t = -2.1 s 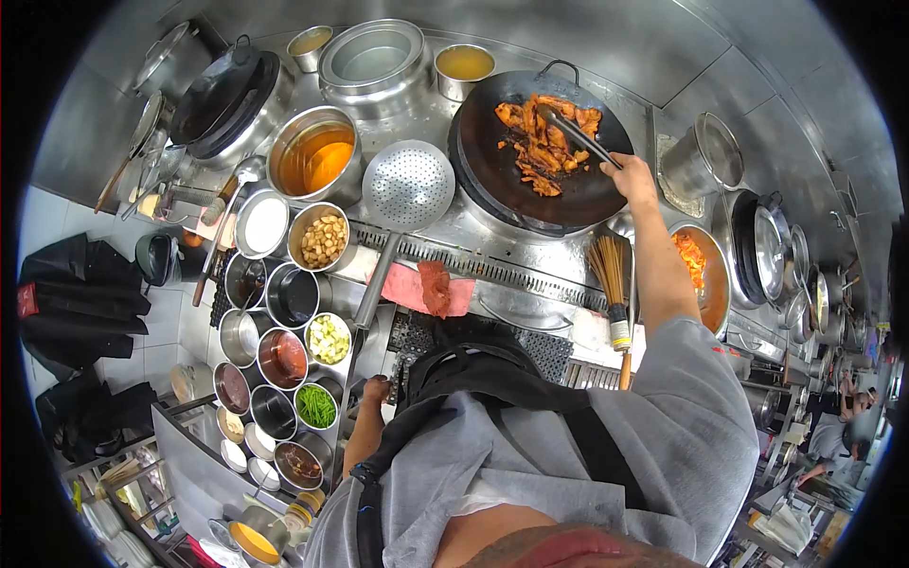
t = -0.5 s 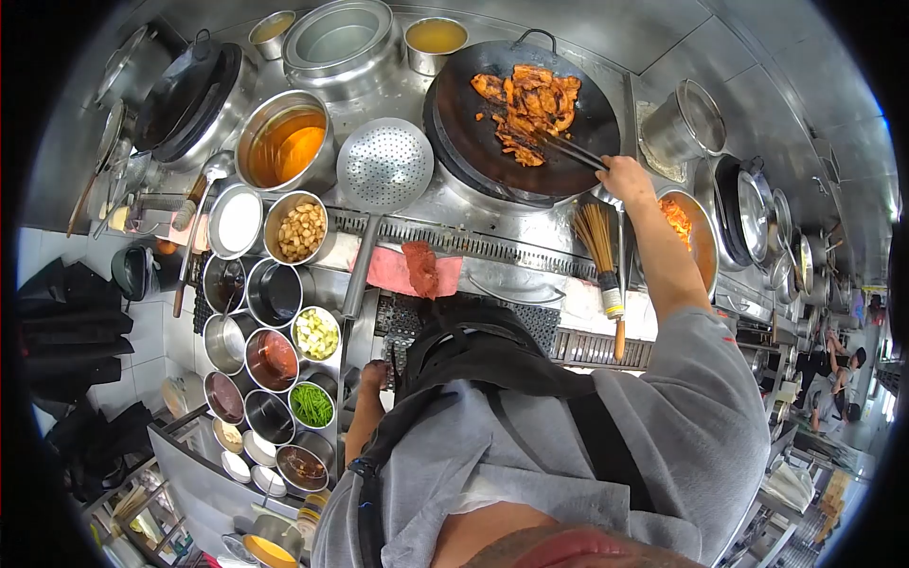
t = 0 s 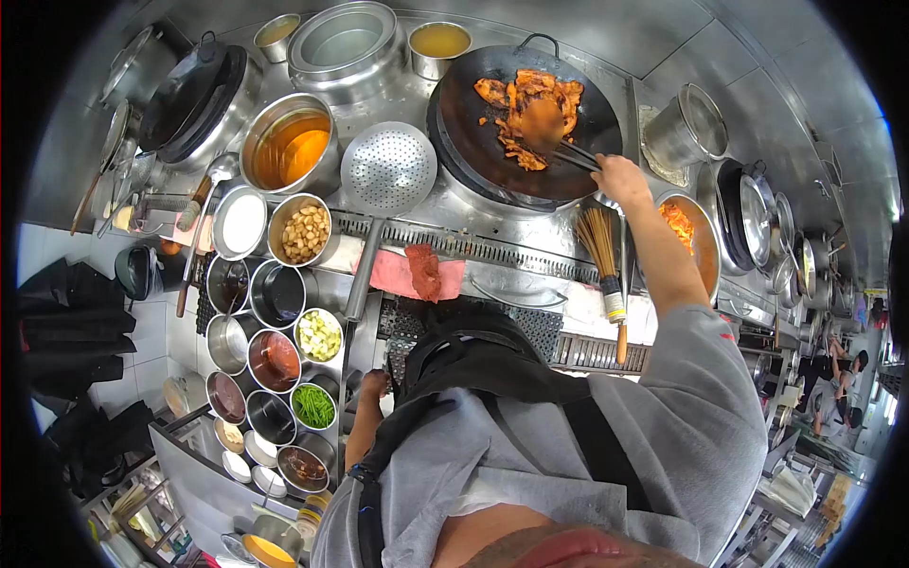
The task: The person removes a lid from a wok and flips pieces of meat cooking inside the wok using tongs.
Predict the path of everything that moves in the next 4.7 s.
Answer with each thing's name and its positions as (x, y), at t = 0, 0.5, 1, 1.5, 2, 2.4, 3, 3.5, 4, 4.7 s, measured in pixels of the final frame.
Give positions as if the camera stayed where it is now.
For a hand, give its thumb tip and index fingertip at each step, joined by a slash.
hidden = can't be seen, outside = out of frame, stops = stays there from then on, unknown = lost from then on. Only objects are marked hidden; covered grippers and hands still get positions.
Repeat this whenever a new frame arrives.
metal tongs: (574, 155) (587, 159) (571, 147) (546, 158) (570, 171) (590, 144) (562, 131) (575, 140) (571, 113) (557, 103)
left hand: (388, 380)/(384, 380) (388, 366)/(386, 363) (382, 364)/(381, 365) (386, 366)/(385, 363) (389, 365)/(384, 364) (389, 360)/(384, 356) (391, 361)/(387, 357) (386, 359)/(383, 353) (387, 373)/(382, 365) (389, 362)/(383, 357)
right hand: (595, 173)/(600, 162) (607, 183)/(608, 190) (599, 179)/(601, 173) (576, 184)/(578, 181) (612, 202)/(615, 186) (615, 171)/(621, 155) (583, 160)/(588, 155) (598, 168)/(603, 160) (590, 138)/(598, 132) (575, 132)/(584, 127)

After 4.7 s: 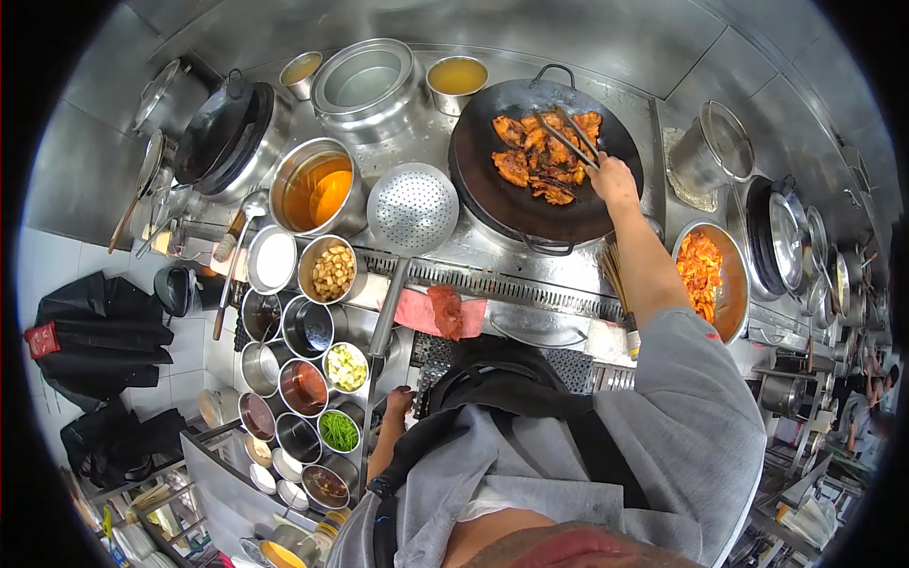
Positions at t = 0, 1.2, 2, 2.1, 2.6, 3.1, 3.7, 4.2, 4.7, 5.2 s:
metal tongs: (571, 139) (619, 165) (622, 181) (620, 175) (614, 179) (637, 175) (636, 161) (645, 165) (637, 183) (635, 164)
seared meat pieces: (545, 152) (560, 157) (574, 160) (572, 161) (566, 161) (567, 162) (564, 160) stops
left hand: (415, 393)/(410, 387) (423, 392)/(418, 393) (458, 379)/(456, 380) (457, 378)/(453, 380) (454, 389)/(449, 392) (447, 377)/(447, 381) (451, 379)/(450, 381) (454, 374)/(450, 375) (453, 381)/(451, 380) (447, 380)/(448, 381)
right hand: (591, 168)/(600, 162) (640, 198)/(645, 191) (660, 206)/(659, 192) (660, 201)/(658, 187) (655, 204)/(654, 186) (673, 206)/(673, 188) (670, 192)/(672, 176) (674, 196)/(677, 182) (664, 207)/(667, 195) (669, 188)/(668, 175)

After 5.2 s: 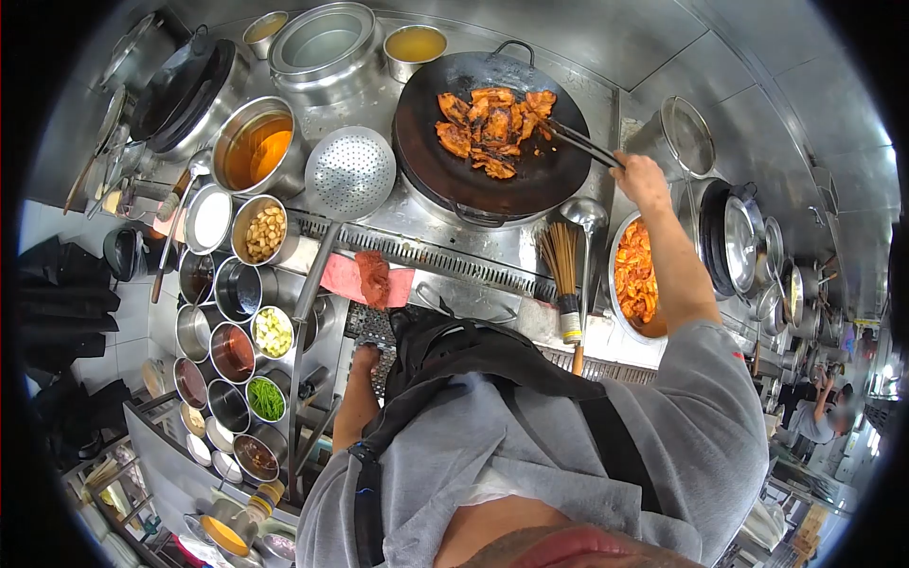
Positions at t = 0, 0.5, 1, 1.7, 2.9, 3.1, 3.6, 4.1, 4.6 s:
metal tongs: (584, 145) (582, 160) (564, 149) (646, 298) (641, 316) stops
seared meat pieces: (494, 128) (487, 130) (486, 130) (519, 151) (555, 157) (555, 152) (559, 157) (559, 162) (553, 156)
left hand: (376, 352)/(377, 352) (375, 356)/(374, 357) (375, 354)/(374, 349) (473, 267)/(479, 243) (508, 227)/(497, 224) (504, 222)/(492, 223) (510, 226)/(499, 228) (516, 230)/(503, 233) (509, 236)/(493, 240)
right hand: (615, 170)/(616, 158) (615, 188)/(618, 173) (590, 186)/(600, 164) (634, 318)/(643, 323) (575, 373)/(577, 372) (544, 358)/(545, 356) (507, 316)/(507, 316) (497, 322)/(496, 322) (497, 320)/(500, 315)

